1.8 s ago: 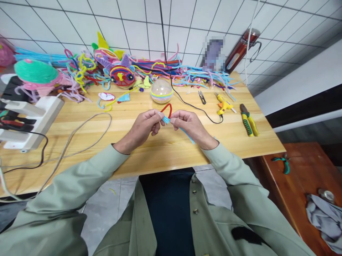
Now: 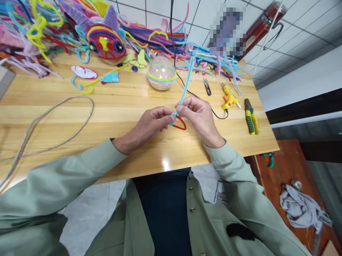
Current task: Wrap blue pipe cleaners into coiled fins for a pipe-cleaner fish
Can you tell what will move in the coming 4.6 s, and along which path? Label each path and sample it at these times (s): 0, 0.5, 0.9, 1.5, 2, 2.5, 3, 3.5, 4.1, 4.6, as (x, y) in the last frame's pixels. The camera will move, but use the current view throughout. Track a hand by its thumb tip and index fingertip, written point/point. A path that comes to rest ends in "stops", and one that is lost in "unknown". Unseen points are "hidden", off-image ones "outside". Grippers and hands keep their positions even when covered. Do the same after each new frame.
red and blue pipe-cleaner fin: (175, 119) (174, 122) (172, 122) (171, 114) (171, 113) (174, 113) (174, 114) (174, 114) (171, 114) (171, 113)
left hand: (179, 118)/(173, 121) (177, 119)/(171, 123) (175, 120)/(169, 122) (172, 110)/(167, 112) (172, 109)/(167, 111) (176, 110)/(171, 112) (180, 111)/(172, 113) (180, 116)/(170, 113) (173, 107)/(166, 110) (172, 107)/(167, 110)
right hand: (173, 105)/(179, 111) (171, 108)/(178, 113) (171, 107)/(177, 113) (174, 119)/(170, 119) (166, 121)/(174, 130) (167, 121)/(175, 128) (171, 121)/(178, 129) (172, 122)/(178, 129) (167, 122)/(172, 121) (168, 120)/(172, 121)

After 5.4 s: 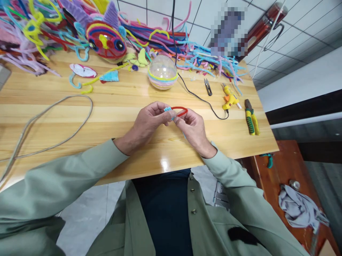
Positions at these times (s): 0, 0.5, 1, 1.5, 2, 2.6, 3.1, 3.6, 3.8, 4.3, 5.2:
left hand: (180, 114)/(169, 113) (180, 112)/(169, 115) (180, 113)/(171, 110) (182, 113)/(171, 113) (182, 117)/(171, 115) (172, 109)/(165, 111) (173, 121)/(173, 109) (170, 119)/(172, 122) (171, 119)/(170, 122) (175, 110)/(166, 112) (179, 113)/(171, 114)
right hand: (170, 116)/(177, 122) (170, 116)/(177, 121) (172, 115)/(176, 117) (173, 114)/(178, 117) (171, 116)/(178, 121) (171, 118)/(177, 123) (176, 120)/(178, 122) (175, 121)/(178, 123) (173, 118)/(176, 123) (169, 117)/(173, 123) (170, 118)/(175, 123)

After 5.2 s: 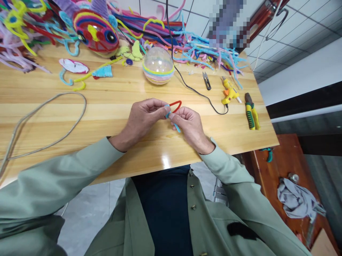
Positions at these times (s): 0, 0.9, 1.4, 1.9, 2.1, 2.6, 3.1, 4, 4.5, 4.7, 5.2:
left hand: (175, 109)/(168, 110) (167, 104)/(164, 108) (169, 105)/(166, 109) (174, 109)/(168, 112) (174, 111)/(166, 117) (174, 108)/(165, 116) (178, 117)/(170, 119) (168, 104)/(166, 113) (171, 104)/(167, 114) (171, 105)/(167, 115) (166, 107)/(167, 105)

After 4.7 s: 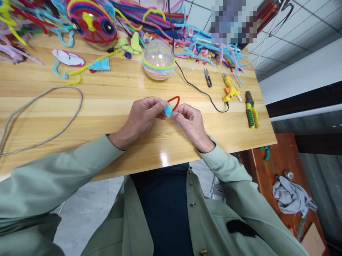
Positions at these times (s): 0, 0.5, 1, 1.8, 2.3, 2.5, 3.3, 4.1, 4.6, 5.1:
left hand: (172, 102)/(167, 111) (166, 104)/(167, 102) (172, 116)/(173, 119) (178, 110)/(169, 110) (173, 111)/(168, 115) (172, 109)/(167, 111) (174, 102)/(168, 103) (169, 98)/(163, 100) (178, 102)/(168, 104) (177, 105)/(168, 106)
right hand: (172, 113)/(175, 118) (173, 113)/(176, 118) (172, 113)/(176, 117) (170, 99)/(175, 102) (170, 100)/(175, 104) (169, 106)/(172, 111) (175, 117)/(168, 116) (175, 102)/(174, 110) (166, 108)/(172, 112) (162, 110)/(172, 113)

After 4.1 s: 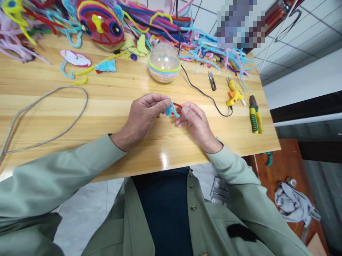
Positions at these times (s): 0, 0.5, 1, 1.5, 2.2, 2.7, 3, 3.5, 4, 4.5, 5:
red and blue pipe-cleaner fin: (172, 110) (176, 111) (176, 110) (173, 111) (173, 112) (173, 113) (174, 113) (174, 113) (178, 110) (174, 112) (175, 119)
left hand: (174, 101)/(168, 103) (183, 106)/(172, 107) (182, 109)/(173, 109) (174, 105)/(171, 107) (176, 104)/(170, 109) (177, 105)/(170, 109) (176, 106)/(170, 110) (177, 107)/(170, 111) (175, 118)/(180, 114) (177, 109)/(170, 112) (181, 112)/(174, 116)
right hand: (180, 106)/(178, 113) (171, 111)/(176, 115) (166, 113)/(176, 116) (171, 116)/(178, 107) (172, 118)/(175, 114) (172, 117)/(179, 106) (173, 117)/(179, 105) (174, 117)/(177, 106) (178, 114)/(180, 105) (177, 111)/(178, 104) (177, 114)/(175, 112)

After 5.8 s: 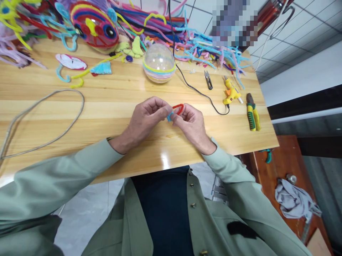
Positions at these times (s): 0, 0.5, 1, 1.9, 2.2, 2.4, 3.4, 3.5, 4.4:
red and blue pipe-cleaner fin: (172, 114) (172, 115) (171, 113) (170, 111) (169, 111) (168, 111) (162, 109) stops
left hand: (175, 107)/(167, 113) (180, 110)/(168, 113) (178, 110)/(168, 113) (171, 105)/(168, 112) (173, 108)/(166, 113) (169, 108)/(165, 112) (163, 110)/(154, 109) (166, 110)/(155, 109) (168, 107)/(159, 109)
right hand: (165, 113)/(174, 118) (165, 115)/(175, 121) (167, 113)/(176, 119) (172, 113)/(175, 116) (170, 113)/(173, 113) (168, 114)/(170, 115) (164, 113)/(167, 113) (165, 112)/(168, 114) (167, 111)/(172, 115)

